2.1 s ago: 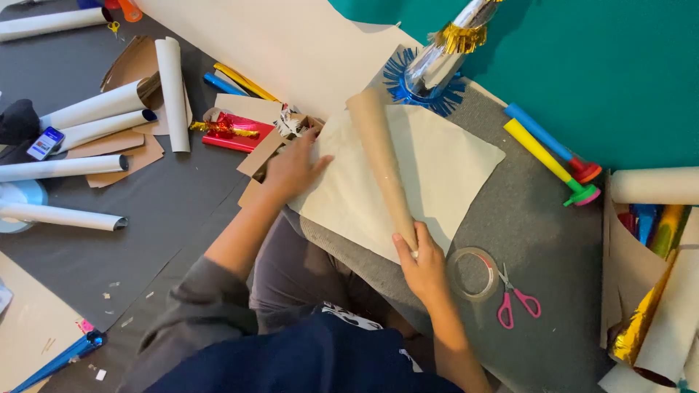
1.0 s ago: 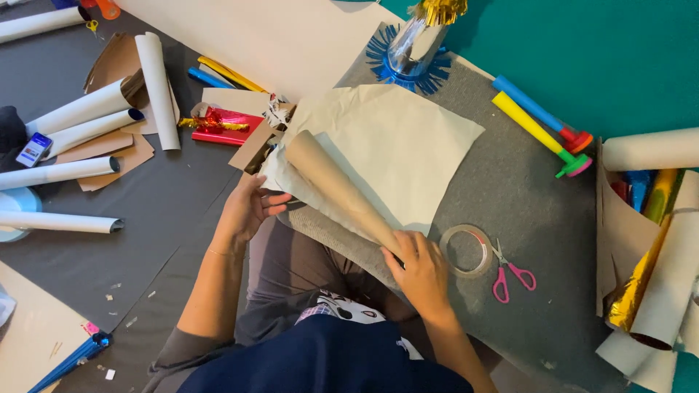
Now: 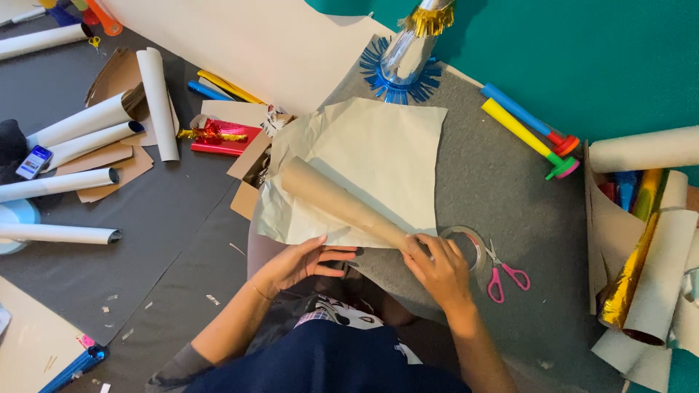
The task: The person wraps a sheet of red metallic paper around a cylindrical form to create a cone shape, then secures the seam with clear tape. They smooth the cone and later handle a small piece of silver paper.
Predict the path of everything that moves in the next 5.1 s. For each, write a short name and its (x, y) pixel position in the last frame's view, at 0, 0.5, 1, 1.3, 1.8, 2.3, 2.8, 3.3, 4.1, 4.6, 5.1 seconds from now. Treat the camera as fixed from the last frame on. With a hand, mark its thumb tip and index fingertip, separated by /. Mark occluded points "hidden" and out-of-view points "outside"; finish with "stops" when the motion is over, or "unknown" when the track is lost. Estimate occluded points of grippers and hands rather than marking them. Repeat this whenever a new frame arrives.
cardboard cone with white mouthpiece: (344, 204) (346, 202) (352, 203) (351, 203) (341, 194) (351, 188) (352, 193) (337, 179) (344, 190) (348, 196) (349, 204)
red metallic paper with white backing: (358, 175) (362, 172) (364, 170) (360, 167) (354, 164) (350, 158) (338, 159) (339, 154) (337, 147) (360, 177) (364, 183)
left hand: (324, 236)/(352, 246) (297, 213)/(318, 215) (289, 209)/(303, 208) (276, 202)/(303, 208) (350, 212)/(361, 193) (355, 180)/(353, 176) (355, 168)/(342, 165) (357, 159)/(340, 166) (366, 169)/(352, 158) (320, 156)/(338, 149) (259, 135)/(274, 117)
right hand: (405, 250)/(406, 239) (410, 249)/(413, 239) (410, 249)/(416, 238) (410, 248)/(414, 239) (388, 249)/(401, 239) (396, 249)/(410, 236) (390, 246)/(400, 234) (387, 236)/(390, 226) (400, 243)/(404, 225) (392, 260)/(396, 235) (399, 273)/(405, 247)

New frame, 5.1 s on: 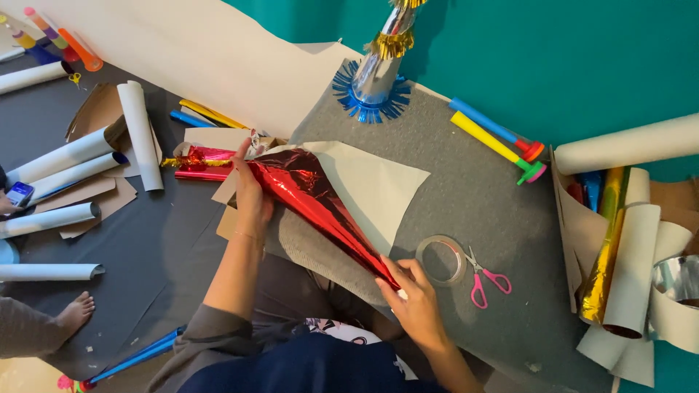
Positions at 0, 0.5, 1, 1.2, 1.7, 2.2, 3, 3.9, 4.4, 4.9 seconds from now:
cardboard cone with white mouthpiece: (325, 218) (325, 215) (326, 204) (330, 202) (322, 190) (329, 196) (329, 185) (372, 178) (403, 187) (437, 197)
red metallic paper with white backing: (339, 196) (340, 196) (338, 183) (338, 179) (338, 163) (341, 153) (350, 135) (399, 129) (511, 182) (488, 173)
left hand: (232, 157)/(248, 139) (214, 146)/(231, 160) (359, 220)/(357, 216) (359, 213)/(358, 202) (352, 206)/(358, 203) (349, 202)/(367, 194) (378, 212)/(366, 184) (396, 238)/(380, 235) (428, 266)/(427, 233) (417, 279)/(400, 266)
right hand: (379, 283)/(382, 257) (384, 279)/(387, 254) (370, 269)/(379, 246) (368, 272)/(382, 246) (375, 264)/(384, 237) (392, 260)/(395, 255) (382, 267)/(390, 257) (537, 225)/(584, 229) (420, 242)/(445, 220) outside

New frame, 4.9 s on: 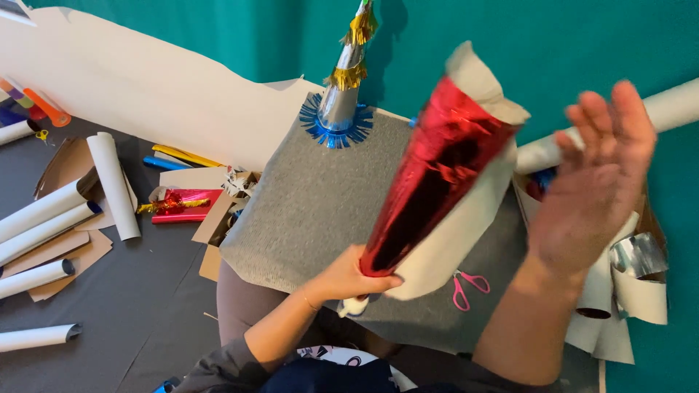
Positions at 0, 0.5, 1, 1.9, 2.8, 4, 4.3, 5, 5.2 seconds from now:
cardboard cone with white mouthpiece: (406, 207) (389, 191) (301, 166) (357, 168) hidden (362, 157) (332, 155) (336, 170) (339, 172)
red metallic paper with white backing: (448, 180) (439, 180) (308, 130) (377, 131) (453, 134) (366, 121) (323, 124) (311, 117) (313, 120)
left hand: (398, 287)/(381, 277) (381, 254)/(368, 251) (358, 195)/(347, 208) (404, 240)/(394, 231) (413, 237)/(384, 201) (353, 170)/(382, 204) (343, 166)/(369, 180) (343, 185)/(366, 168) (339, 196)/(370, 194)
right hand: (606, 175)/(622, 96) (490, 208)/(493, 213) (362, 256)/(385, 235) (401, 252)/(412, 228) (418, 246)/(443, 223) (429, 220)/(408, 191) (364, 257)/(393, 227) (383, 263)/(380, 278) (384, 266)/(367, 268)

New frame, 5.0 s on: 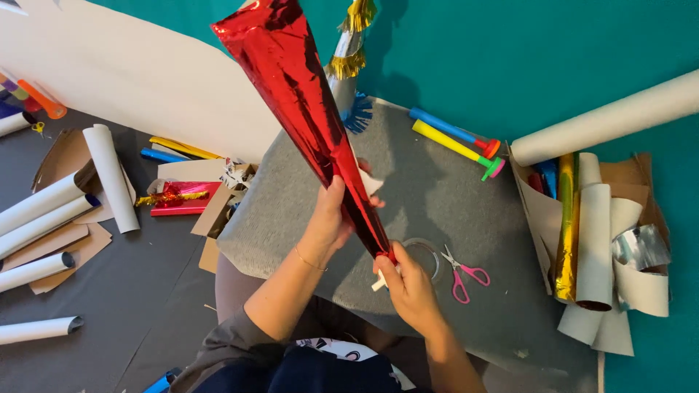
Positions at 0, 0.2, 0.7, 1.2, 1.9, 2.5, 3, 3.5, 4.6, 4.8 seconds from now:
cardboard cone with white mouthpiece: (333, 164) (335, 166) (308, 152) (327, 154) (325, 151) (334, 157) (367, 171) (330, 220) (316, 233) (315, 231)
red metallic paper with white backing: (306, 109) (308, 112) (277, 114) (304, 111) (300, 113) (307, 114) (334, 111) (383, 184) (380, 196) (379, 189)
left hand: (340, 179)/(363, 162) (335, 191)/(368, 188) (323, 189)/(356, 175) (358, 177)/(368, 175) (360, 162)/(360, 176) (350, 156)/(355, 144) (301, 173)/(286, 153) (323, 205)/(319, 201) (341, 237)/(343, 235) (343, 233)/(339, 231)
right hand: (382, 258)/(379, 273) (382, 261)/(366, 264) (359, 253)/(393, 227) (370, 256)/(374, 254) (387, 249)/(390, 230) (386, 250)/(397, 228) (411, 253)/(418, 233) (380, 277)/(384, 257) (369, 287)/(374, 281) (375, 288)/(377, 281)

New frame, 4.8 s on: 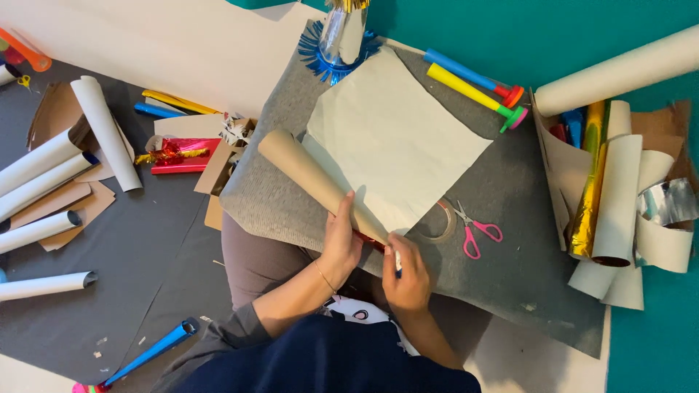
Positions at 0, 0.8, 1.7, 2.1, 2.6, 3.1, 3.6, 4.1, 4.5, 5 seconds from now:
cardboard cone with white mouthpiece: (322, 188) (325, 186) (330, 177) (330, 180) (332, 181) (339, 178) (407, 165) (414, 144) (357, 125) (323, 136)
red metallic paper with white backing: (391, 142) (386, 143) (371, 139) (377, 140) (368, 152) (375, 154) (436, 134) (449, 112) (409, 81) (350, 77)
left hand: (352, 190)/(347, 189) (350, 185)/(344, 189) (364, 182)/(353, 178) (367, 182)/(351, 175) (361, 176)/(350, 178) (369, 178)/(359, 183) (419, 201)/(408, 177) (404, 191)/(392, 151) (385, 153)/(365, 156) (365, 138)/(343, 138)
right hand: (386, 245)/(388, 239) (380, 253)/(372, 248) (382, 239)/(395, 222) (383, 244)/(397, 230) (379, 244)/(388, 235) (382, 249)/(382, 256) (398, 62)/(445, 67) (443, 43)/(486, 83) (473, 132)/(478, 123) (375, 210)/(398, 195)

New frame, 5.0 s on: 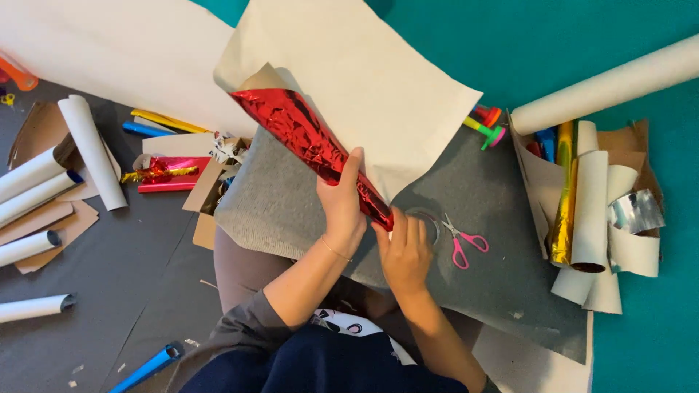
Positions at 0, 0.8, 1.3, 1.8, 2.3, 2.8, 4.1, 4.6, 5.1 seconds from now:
cardboard cone with white mouthpiece: (319, 153) (325, 150) (363, 147) (373, 136) (320, 110) (276, 151) (340, 126) (350, 132) (419, 149)
red metallic paper with white backing: (344, 98) (333, 113) (375, 142) (423, 114) (348, 77) (202, 134) (326, 93) (344, 98) (463, 117)
left hand: (359, 154)/(336, 154) (354, 181)/(361, 156) (390, 173)/(382, 173) (391, 187)/(374, 187) (354, 121)/(344, 127) (274, 157)/(265, 162) (381, 168)/(371, 160) (392, 157)/(381, 150) (414, 213)/(402, 188)
right hand: (370, 223)/(391, 208) (381, 235)/(377, 262) (477, 172)/(422, 160) (486, 194)/(477, 174) (433, 205)/(441, 189) (344, 271)/(320, 274) (377, 228)/(442, 191) (379, 214)/(401, 209) (543, 214)/(531, 172)

